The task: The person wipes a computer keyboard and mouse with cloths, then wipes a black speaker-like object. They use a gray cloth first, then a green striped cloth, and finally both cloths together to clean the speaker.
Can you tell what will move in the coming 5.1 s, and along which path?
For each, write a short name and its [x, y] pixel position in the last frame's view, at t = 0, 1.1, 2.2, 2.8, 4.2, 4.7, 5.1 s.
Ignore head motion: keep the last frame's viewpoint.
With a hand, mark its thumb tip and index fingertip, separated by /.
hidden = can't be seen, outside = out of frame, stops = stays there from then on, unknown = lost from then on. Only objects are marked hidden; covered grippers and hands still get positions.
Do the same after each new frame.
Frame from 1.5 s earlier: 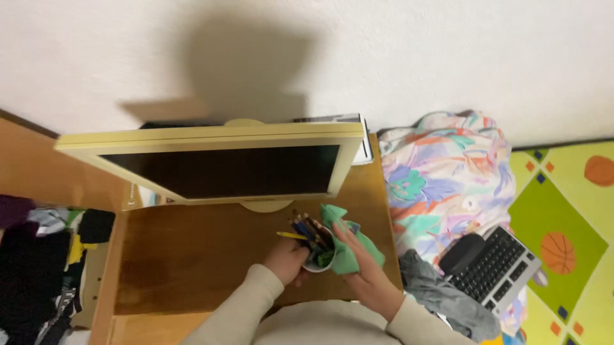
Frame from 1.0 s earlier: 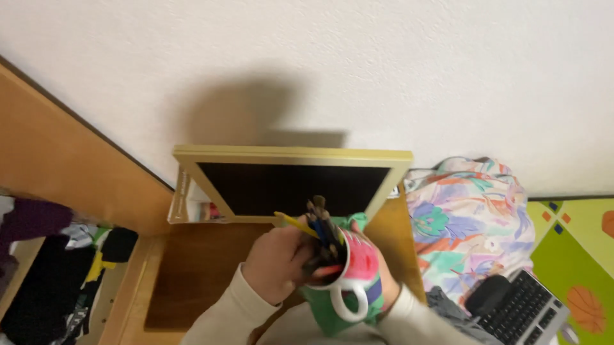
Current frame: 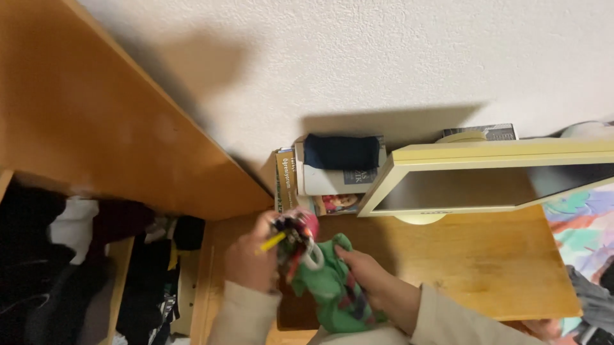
pink and white mug of pencils: [297, 237] [318, 162] hidden hidden hidden hidden hidden
green striped cloth: [336, 287] [384, 289] outside outside outside stops
gray cloth: [593, 302] [593, 302] [593, 302] [593, 302] outside outside outside
left hand: [269, 233]/[280, 220] [308, 154]/[297, 150] [387, 287]/[386, 288] [542, 318]/[535, 310] [581, 328]/[570, 323] [573, 327]/[565, 320] [515, 270]/[527, 274]
right hand: [333, 247]/[319, 258] [400, 247]/[384, 256] outside outside outside outside outside

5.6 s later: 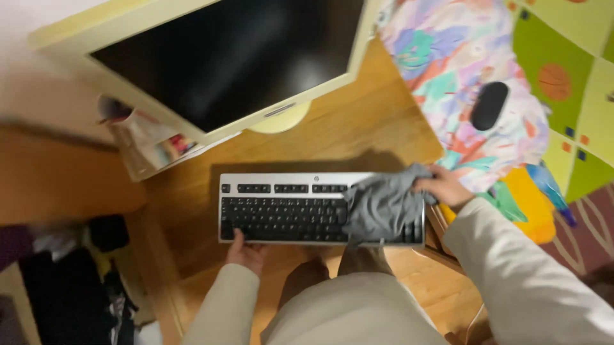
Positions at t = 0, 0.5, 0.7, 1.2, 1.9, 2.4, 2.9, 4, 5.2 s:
gray cloth: [384, 203] [364, 151] [362, 151] [353, 144] [317, 158] [232, 196] [200, 213] [291, 169] [234, 195]
silver and black keyboard: [321, 209] [310, 178] stops
left hand: [237, 220]/[250, 225] [249, 213]/[257, 223] [253, 218]/[262, 226] [370, 179]/[361, 149] [258, 178]/[259, 179] [213, 220]/[183, 205] [146, 217]/[140, 210] [316, 187]/[310, 167] [233, 214]/[226, 212]
right hand: [409, 188]/[407, 180] [374, 124]/[378, 124] [373, 121]/[377, 116] [367, 134]/[354, 114] [309, 173]/[297, 148] [202, 221]/[190, 198] [256, 195]/[244, 184] [343, 156]/[337, 154] [266, 212]/[247, 196]

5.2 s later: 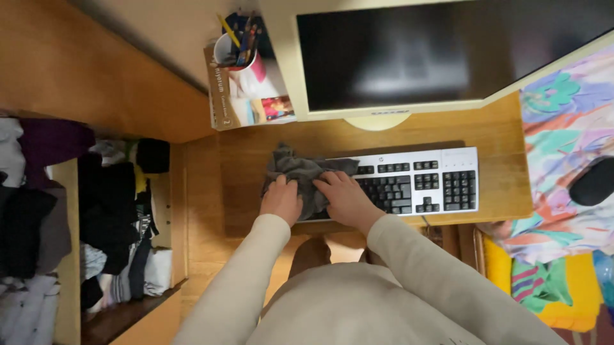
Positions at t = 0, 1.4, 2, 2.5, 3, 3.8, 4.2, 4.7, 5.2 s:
gray cloth: [305, 178] [383, 179] [383, 177] [361, 173] [303, 176] [342, 165] [394, 160] [491, 161] [585, 168]
left hand: [300, 197]/[292, 192] [402, 213]/[406, 204] [411, 197]/[411, 181] [369, 198]/[366, 179] [295, 200]/[292, 191] [365, 195]/[358, 168] [442, 186]/[430, 161] [579, 175]/[560, 153] outside
right hand: [331, 207]/[317, 184] [436, 219]/[420, 204] [456, 198]/[445, 171] [411, 202]/[401, 176] [335, 195]/[326, 180] [387, 172]/[379, 162] [465, 164]/[454, 157] [533, 186]/[559, 149] [598, 246]/outside

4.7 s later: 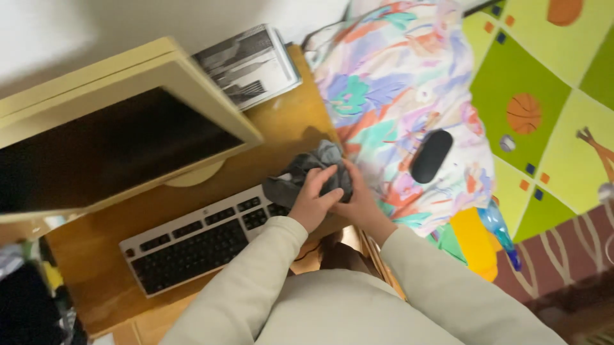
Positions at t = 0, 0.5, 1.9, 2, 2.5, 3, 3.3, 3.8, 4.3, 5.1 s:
green striped cloth: [448, 243] [448, 243] [337, 289] [316, 294] [250, 317] [186, 312] [160, 323] [199, 282] [226, 243] [209, 226]
gray cloth: [312, 177] [405, 149] stops
left hand: [342, 189]/[336, 166] [403, 207]/[416, 187] [341, 324]/[341, 298] [311, 327]/[314, 311] outside outside [72, 334]/[79, 330] [118, 335]/[112, 307] [207, 306]/[192, 296] [160, 254]/[145, 228]
right hand: [325, 203]/[343, 159] [438, 220]/[457, 204] [370, 319]/[350, 293] outside/[344, 332] [289, 333]/[289, 331] outside/[129, 325] outside [210, 289]/[190, 255] [187, 237]/[191, 234] [175, 245]/[166, 213]

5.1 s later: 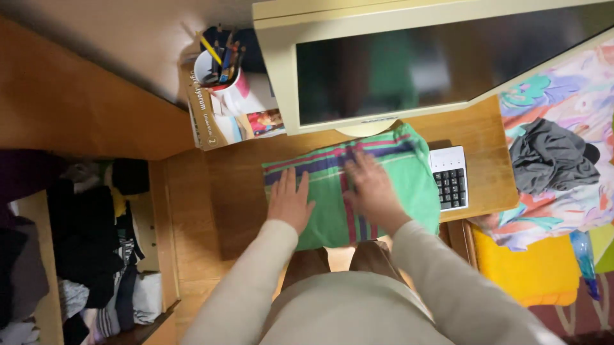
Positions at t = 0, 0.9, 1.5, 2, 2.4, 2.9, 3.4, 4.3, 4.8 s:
green striped cloth: [350, 189] [427, 177] [389, 190] [330, 199] [373, 193] [412, 194] [402, 189] [361, 191] [431, 182]
left hand: [312, 204]/[305, 175] [413, 196]/[408, 159] [357, 217]/[356, 188] [302, 221]/[298, 198] [355, 218]/[357, 189] [397, 226]/[409, 202] [385, 217]/[384, 181] [343, 205]/[335, 176] [436, 198]/[434, 168]
right hand: [344, 196]/[346, 163] [436, 183]/[447, 148] [388, 205]/[391, 180] [312, 225]/[304, 198] [395, 197]/[398, 175] [423, 236]/[427, 207] [388, 216]/[395, 179] [345, 205]/[345, 174] [437, 187]/[451, 154]

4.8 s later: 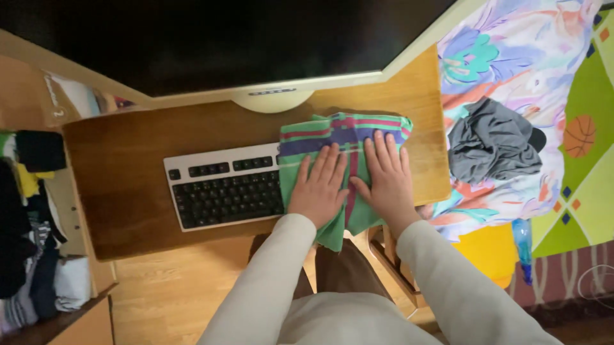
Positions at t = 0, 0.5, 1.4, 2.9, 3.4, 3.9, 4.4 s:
green striped cloth: [343, 172] [316, 178] [235, 182] [295, 188] [211, 210] [200, 270] [240, 196]
left hand: [349, 190]/[346, 156] [299, 200]/[283, 161] [203, 210]/[187, 180] [265, 218]/[273, 191] [196, 241]/[202, 215] [133, 212]/[118, 192] [233, 210]/[215, 176]
right hand: [350, 179]/[367, 140] [302, 188]/[323, 151] [192, 202]/[180, 169] [277, 213]/[290, 175] [200, 239]/[182, 211] [204, 246]/[207, 221] [263, 220]/[240, 193]

